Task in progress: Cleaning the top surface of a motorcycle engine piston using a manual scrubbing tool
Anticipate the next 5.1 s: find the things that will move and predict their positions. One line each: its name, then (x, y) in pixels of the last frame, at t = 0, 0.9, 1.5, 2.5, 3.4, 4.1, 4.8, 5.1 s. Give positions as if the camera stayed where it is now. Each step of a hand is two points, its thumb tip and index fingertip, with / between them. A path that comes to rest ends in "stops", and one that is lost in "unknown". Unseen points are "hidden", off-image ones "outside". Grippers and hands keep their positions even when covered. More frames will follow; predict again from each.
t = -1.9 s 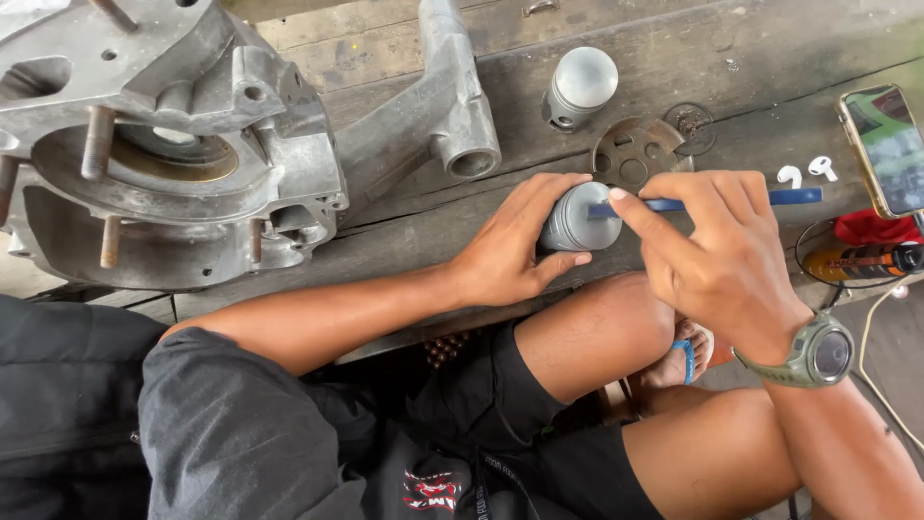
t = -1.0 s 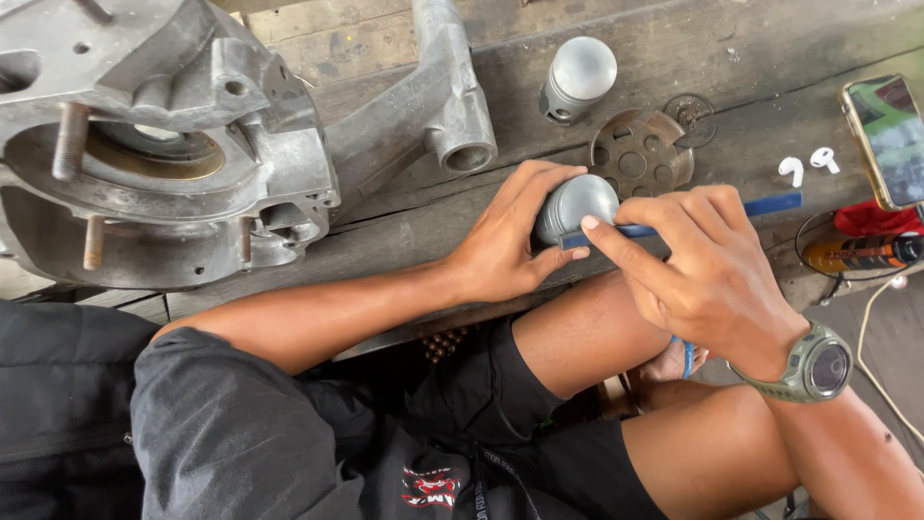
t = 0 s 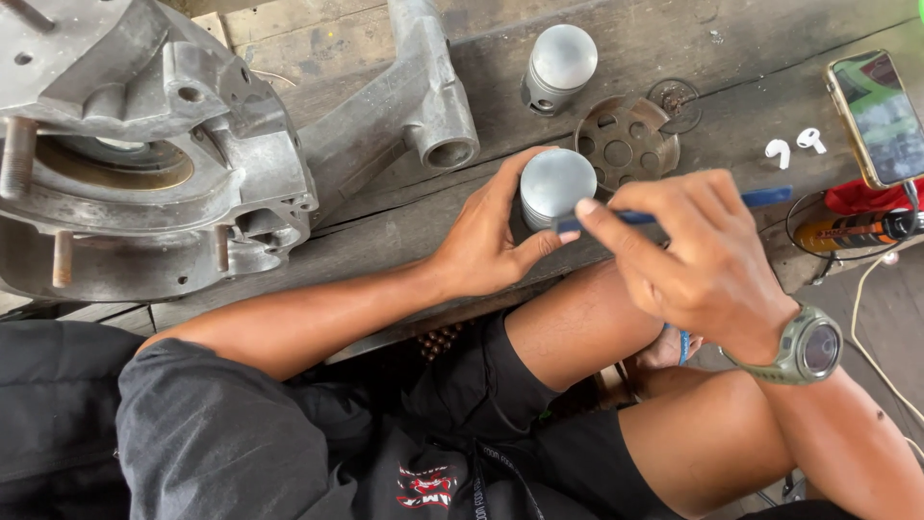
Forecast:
silver engine piston: (556, 189) (556, 190) (558, 190) (572, 190) (564, 189) (569, 210) (577, 211) (579, 212)
thin blue scrubbing blade: (667, 212) (671, 204) (665, 209) outside hidden (713, 258) (714, 240) (707, 239)
left hand: (572, 235)/(550, 151) (571, 234)/(552, 148) (575, 236)/(555, 154) (590, 227)/(566, 150) (580, 225)/(562, 154) (578, 257)/(566, 173) (587, 258)/(577, 171) (588, 259)/(583, 173)
right hand: (614, 213)/(582, 204) (636, 201)/(590, 196) (632, 211)/(586, 204) outside unknown

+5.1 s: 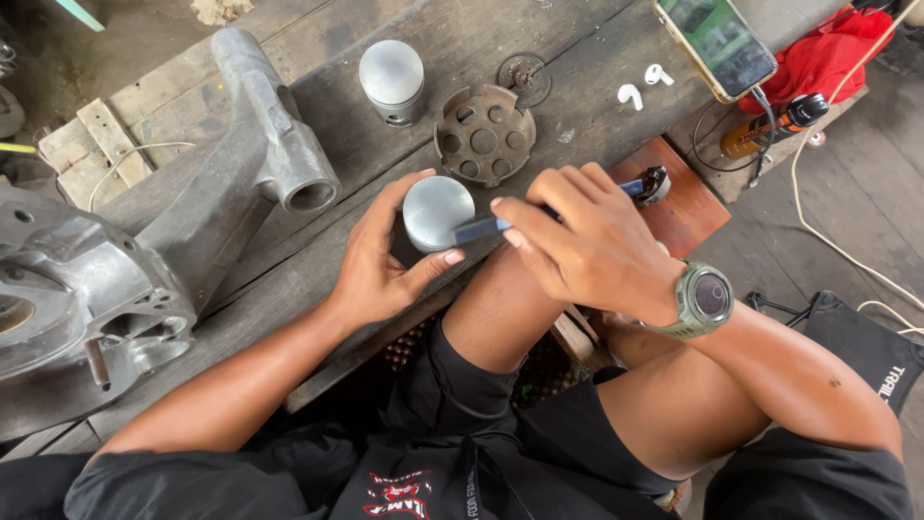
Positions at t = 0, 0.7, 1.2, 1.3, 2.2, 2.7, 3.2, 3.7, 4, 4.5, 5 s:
silver engine piston: (437, 214) (429, 212) (422, 222) (422, 224) (432, 224) (428, 221) (434, 225) (430, 228) (430, 230) (433, 231) (438, 234)
thin blue scrubbing blade: (549, 209) (522, 217) (528, 193) (516, 212) (519, 191) (504, 221) (516, 182) (509, 188) (509, 180) (502, 193) (509, 170)
right hand: (514, 220)/(504, 206) (492, 226)/(478, 211) (495, 203)/(476, 177) (485, 220)/(465, 195) (485, 201)/(480, 193) (463, 231)/(460, 213) (475, 209)/(460, 197) (466, 213)/(448, 222) (469, 208)/(447, 214) (470, 207)/(450, 214) (484, 191)/(457, 198)

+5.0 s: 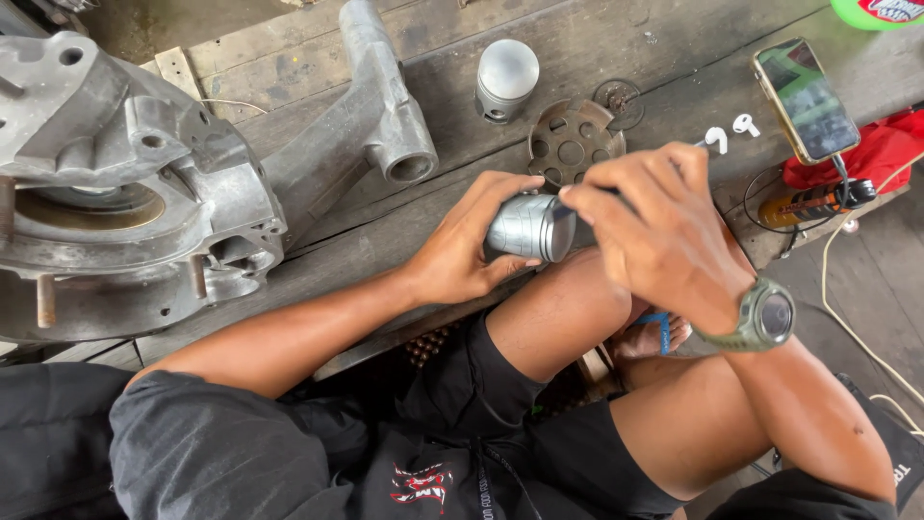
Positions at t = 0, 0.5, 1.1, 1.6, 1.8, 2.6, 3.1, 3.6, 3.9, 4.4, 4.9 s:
thin blue scrubbing blade: (628, 176) (615, 198) (623, 182) (628, 157) (608, 177) (626, 160) (629, 160) (627, 163) (614, 176) (630, 163) (616, 174)
right hand: (595, 192)/(569, 193) (586, 214)/(558, 214) (600, 203)/(563, 199) (592, 205)/(565, 192) (579, 219)/(548, 218) (578, 213)/(555, 206) (583, 212)/(560, 205) (581, 213)/(558, 211) (574, 225)/(550, 223) (584, 205)/(562, 203) (576, 220)/(552, 218)

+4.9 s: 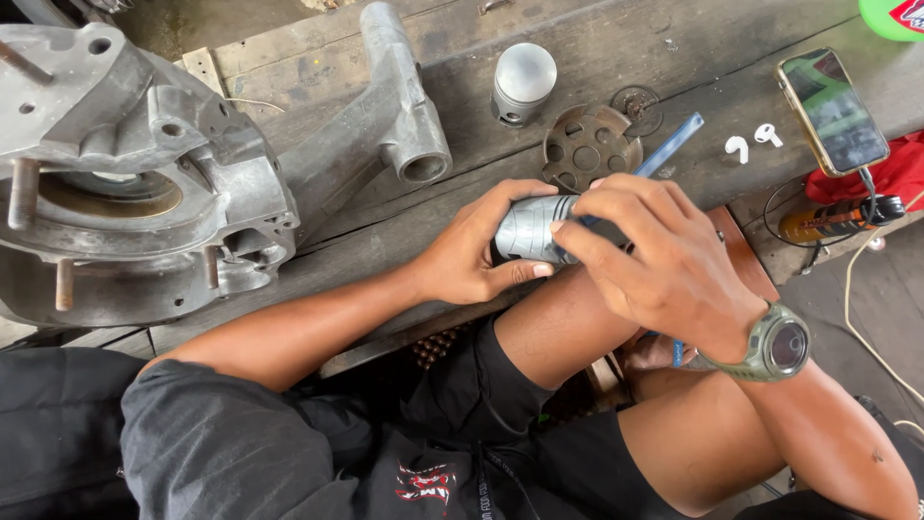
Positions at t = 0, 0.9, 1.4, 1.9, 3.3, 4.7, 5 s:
right hand: (590, 223)/(565, 220) (594, 219)/(564, 214) (595, 217)/(564, 212) (600, 209)/(568, 205) (590, 220)/(565, 212) (598, 210)/(567, 204) (611, 199)/(576, 189)

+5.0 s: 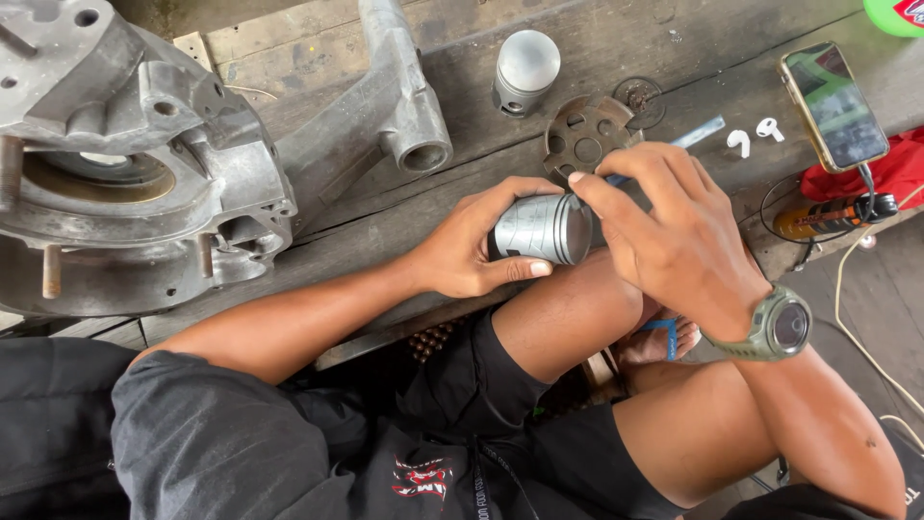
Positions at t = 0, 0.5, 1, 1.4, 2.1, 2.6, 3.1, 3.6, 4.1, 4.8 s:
thin blue scrubbing blade: (642, 157) (638, 174) (643, 168) (641, 166) (643, 172) (637, 168) (637, 181) (643, 170) stops
right hand: (615, 193)/(580, 183) (591, 212)/(565, 207) (598, 204)/(569, 201) (601, 199)/(573, 187) (597, 205)/(567, 198) (607, 191)/(580, 179) (590, 210)/(565, 205) (605, 196)/(577, 187) (608, 190)/(581, 175) (603, 192)/(582, 178)

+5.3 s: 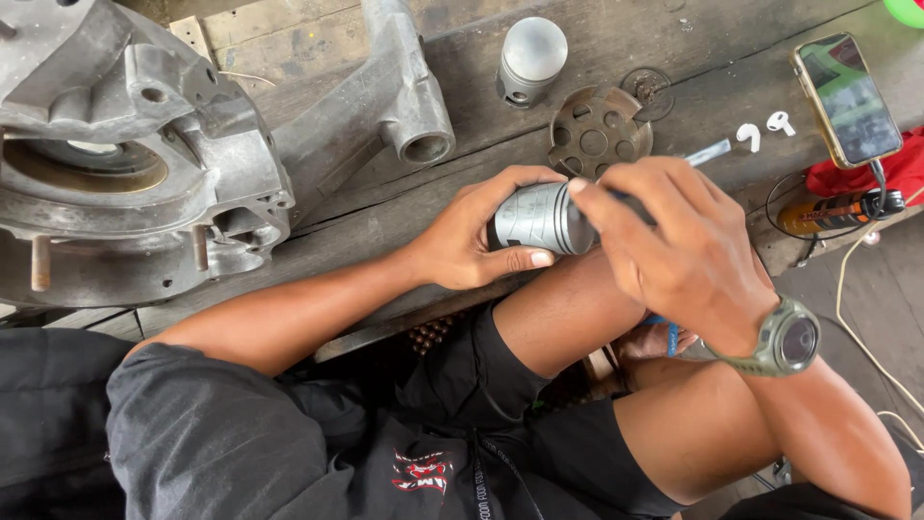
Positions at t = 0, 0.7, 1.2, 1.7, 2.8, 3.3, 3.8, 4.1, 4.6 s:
right hand: (604, 197)/(580, 184) (610, 191)/(584, 177) (600, 209)/(569, 199) (608, 190)/(582, 176) (599, 197)/(576, 188) (617, 185)/(583, 174) (598, 209)/(567, 202) (609, 200)/(572, 190) (594, 216)/(563, 208)

